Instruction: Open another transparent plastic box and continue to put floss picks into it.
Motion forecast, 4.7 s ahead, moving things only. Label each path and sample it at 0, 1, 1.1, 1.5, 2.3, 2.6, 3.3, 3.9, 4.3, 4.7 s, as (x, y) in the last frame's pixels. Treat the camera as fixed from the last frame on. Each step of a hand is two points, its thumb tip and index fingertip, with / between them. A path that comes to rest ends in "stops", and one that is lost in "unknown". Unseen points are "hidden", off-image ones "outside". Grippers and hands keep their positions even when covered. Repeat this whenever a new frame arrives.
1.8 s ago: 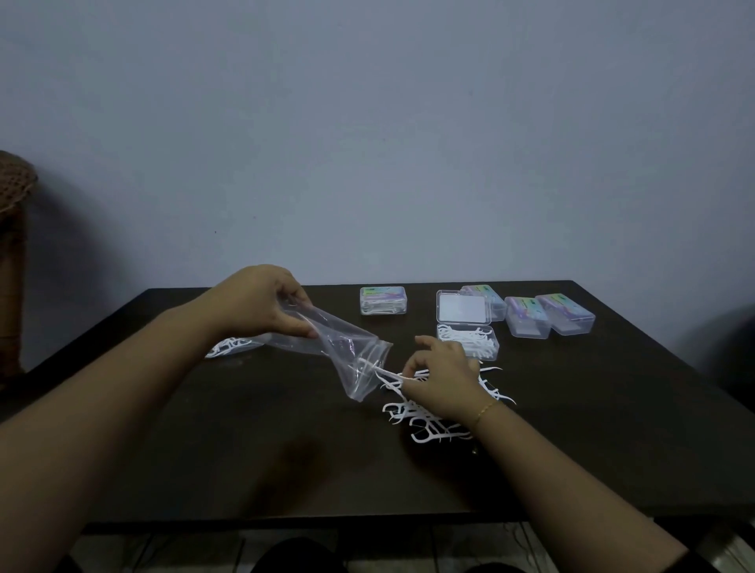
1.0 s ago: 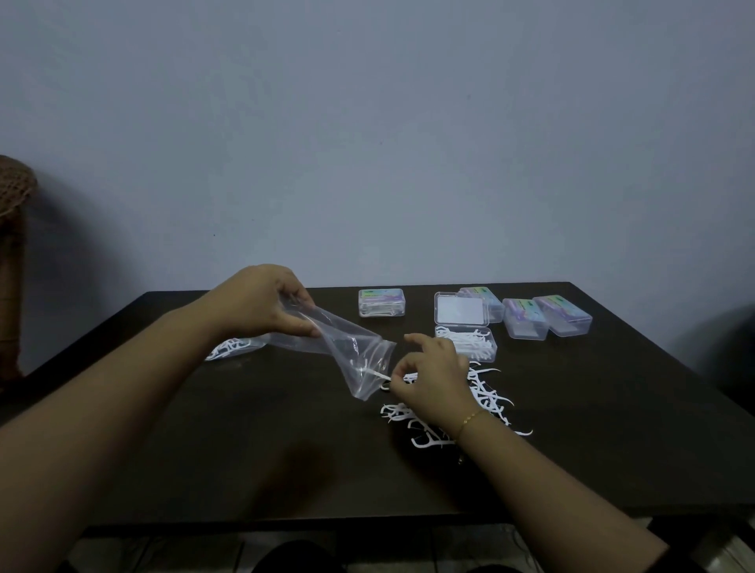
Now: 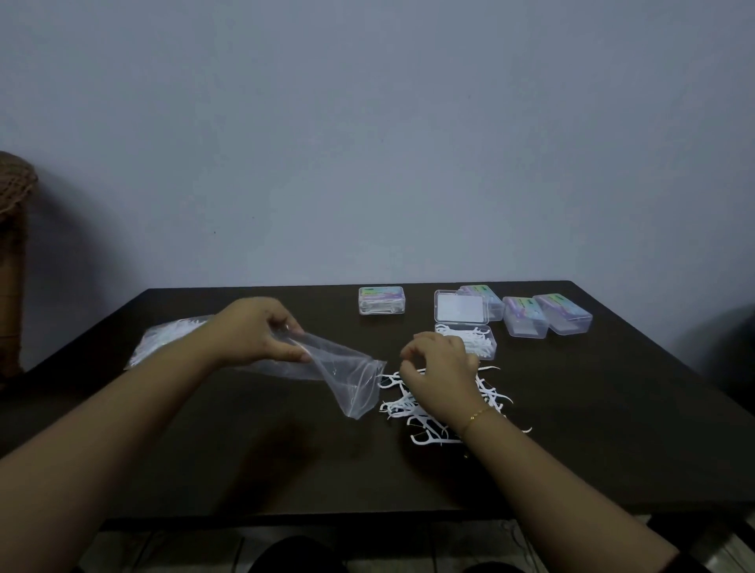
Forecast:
empty clear zip bag: (321, 364) (283, 394) (286, 399) (248, 411) (216, 400) stops
pile of white floss picks: (446, 404) (446, 404) (446, 404) (446, 404) (446, 404) (446, 404) (449, 393) (455, 394) stops
left hand: (309, 356)/(304, 334) (268, 353)/(266, 336) (275, 366)/(270, 347) (243, 382)/(241, 353) (254, 317)/(273, 311) (367, 322)/(380, 317) (429, 398)/(425, 345) (440, 417)/(424, 366) (435, 417)/(427, 389) (427, 399)/(427, 386)
right hand: (404, 357)/(399, 356) (333, 398)/(319, 354) (318, 396)/(312, 356) (291, 408)/(296, 371) (309, 365)/(318, 341) (401, 339)/(401, 330) (458, 381)/(462, 384) (486, 427)/(480, 373) (489, 395)/(491, 397) (492, 381)/(492, 395)

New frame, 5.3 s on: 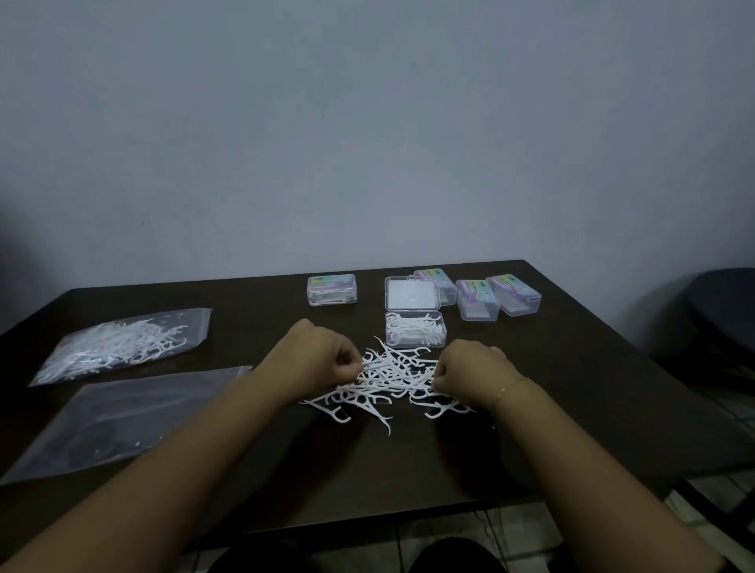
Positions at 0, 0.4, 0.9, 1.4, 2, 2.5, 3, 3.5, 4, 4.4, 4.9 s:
small bunch of white floss picks: (357, 372) (370, 332) (370, 313) (384, 290) (416, 302) (412, 320) (416, 323) (414, 325) (413, 322) hidden hidden
left hand: (367, 361)/(362, 363) (364, 338)/(367, 334) (365, 310)/(369, 308) (381, 285)/(385, 281) (415, 293)/(419, 288) (397, 304)/(399, 305) (403, 315)/(415, 307) (405, 315)/(407, 306) (400, 318)/(400, 310) (391, 395)/(393, 364) (386, 351)/(389, 351)
right hand: (437, 375)/(439, 376) (433, 356)/(448, 371) (433, 301)/(443, 312) (419, 294)/(419, 302) (433, 287)/(427, 283) (434, 313)/(427, 310) (431, 310)/(418, 309) (424, 317)/(426, 314) (427, 327)/(427, 326) (417, 383)/(420, 360) (429, 362)/(434, 371)

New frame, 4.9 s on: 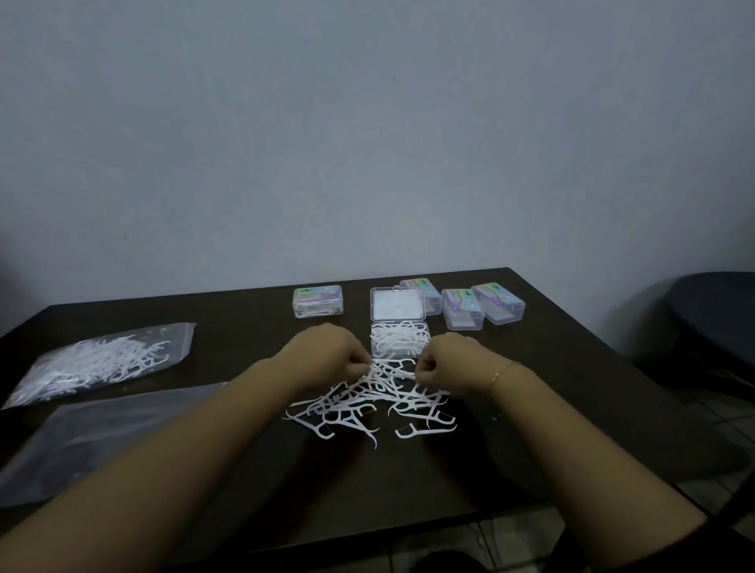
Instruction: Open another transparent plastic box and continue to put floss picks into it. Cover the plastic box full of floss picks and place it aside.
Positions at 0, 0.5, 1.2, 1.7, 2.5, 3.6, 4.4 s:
pile of white floss picks: (377, 393) (370, 407) stops
small bunch of white floss picks: (373, 371) (358, 348) (383, 325) (400, 328) (393, 336) hidden hidden
left hand: (371, 364)/(374, 363) (361, 344)/(365, 329) (391, 308)/(391, 280) (396, 305)/(396, 283) (379, 337)/(377, 331) (386, 336)/(362, 297) (383, 336)/(380, 312)
right hand: (414, 373)/(420, 383) (421, 342)/(422, 353) (412, 311)/(411, 309) (427, 309)/(422, 319) (408, 332)/(407, 324) (424, 334)/(413, 314) (420, 342)/(411, 329)

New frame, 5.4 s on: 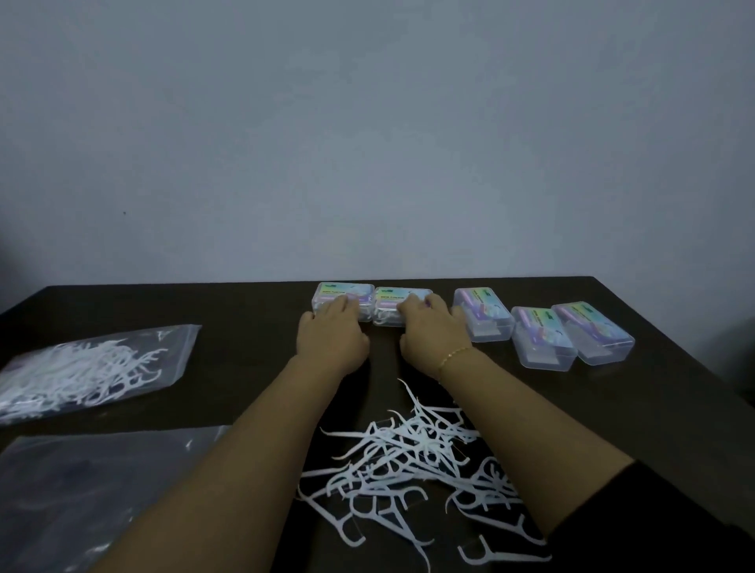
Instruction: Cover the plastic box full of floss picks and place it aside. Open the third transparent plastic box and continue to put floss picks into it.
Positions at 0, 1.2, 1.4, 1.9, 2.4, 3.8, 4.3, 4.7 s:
clear plastic box with pastel label: (401, 306) (390, 286) stops
clear plastic box with pastel label: (483, 313) (412, 325) (378, 355) (365, 382) (363, 378) (369, 376) stops
pile of white floss picks: (413, 464) (413, 464) (413, 464) (413, 464) (413, 464) (413, 464) (401, 436) (404, 454)
left hand: (362, 329)/(354, 295) (370, 353)/(350, 306) (374, 384)/(339, 324) (365, 404)/(307, 319) (366, 401)/(304, 319) (341, 388)/(314, 347) (369, 463)/(350, 415) (316, 532)/(329, 439)
right hand: (403, 329)/(400, 302) (411, 335)/(396, 323) (381, 369)/(368, 343) (363, 400)/(356, 385) (356, 399)/(350, 380) (461, 420)/(453, 396) (411, 477)/(431, 417) (482, 538)/(470, 456)

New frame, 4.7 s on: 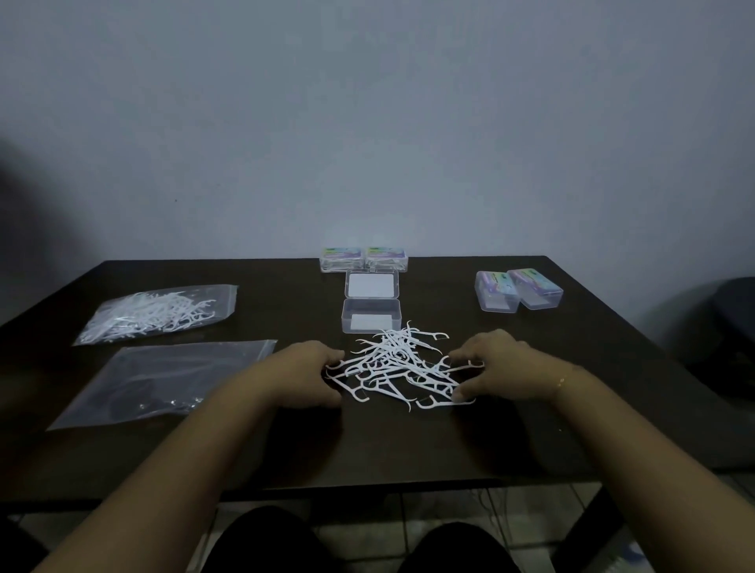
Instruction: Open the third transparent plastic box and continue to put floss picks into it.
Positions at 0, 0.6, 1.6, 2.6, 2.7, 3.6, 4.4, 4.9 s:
small bunch of white floss picks: hidden (358, 372) (335, 372) (383, 310) (384, 300) (362, 310) (367, 314) (366, 325)
small bunch of white floss picks: hidden hidden (426, 373) (426, 306) (418, 299) (378, 314) (379, 317) (372, 325)
left hand: (340, 393)/(345, 346) (353, 375)/(353, 367) (329, 377)/(324, 375) (363, 305)/(374, 308) (364, 305)/(375, 303) (346, 309)/(356, 297) (344, 304)/(359, 306) (358, 304)/(362, 294)
right hand: (446, 393)/(441, 357) (424, 374)/(427, 374) (421, 376)/(431, 376) (425, 309)/(426, 310) (417, 303)/(418, 303) (386, 304)/(386, 297) (392, 302)/(391, 297) (396, 295)/(385, 299)

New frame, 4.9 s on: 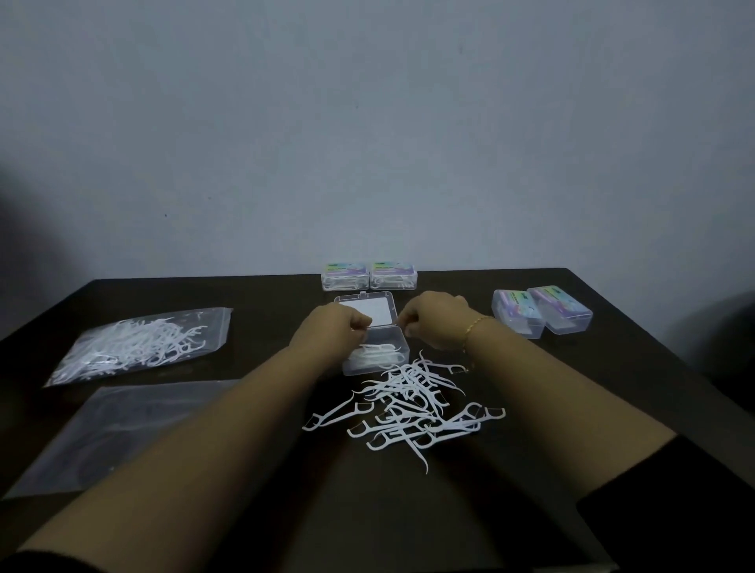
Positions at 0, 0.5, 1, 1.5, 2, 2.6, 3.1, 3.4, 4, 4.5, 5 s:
small bunch of white floss picks: hidden hidden hidden hidden (363, 408) (350, 357) (367, 337) (377, 349) stops
small bunch of white floss picks: hidden hidden hidden hidden (446, 405) (442, 363) (437, 345) (436, 343) (426, 321) (370, 309) (358, 329)
left hand: (363, 332)/(368, 319) (358, 421)/(348, 398) (403, 409)/(368, 422) (380, 432)/(376, 408) (352, 415)/(345, 419) (343, 373)/(339, 376) (341, 329)/(335, 331) (373, 341)/(364, 340) (377, 339)/(382, 328) (374, 357)/(356, 310) (376, 358)/(318, 312)
right hand: (406, 322)/(394, 325) (432, 381)/(435, 379) (450, 423)/(450, 403) (449, 407)/(456, 402) (443, 401)/(443, 394) (453, 359)/(461, 382) (449, 340)/(455, 359) (446, 336)/(450, 354) (438, 322)/(441, 343) (378, 308)/(377, 321) (365, 325)/(365, 335)

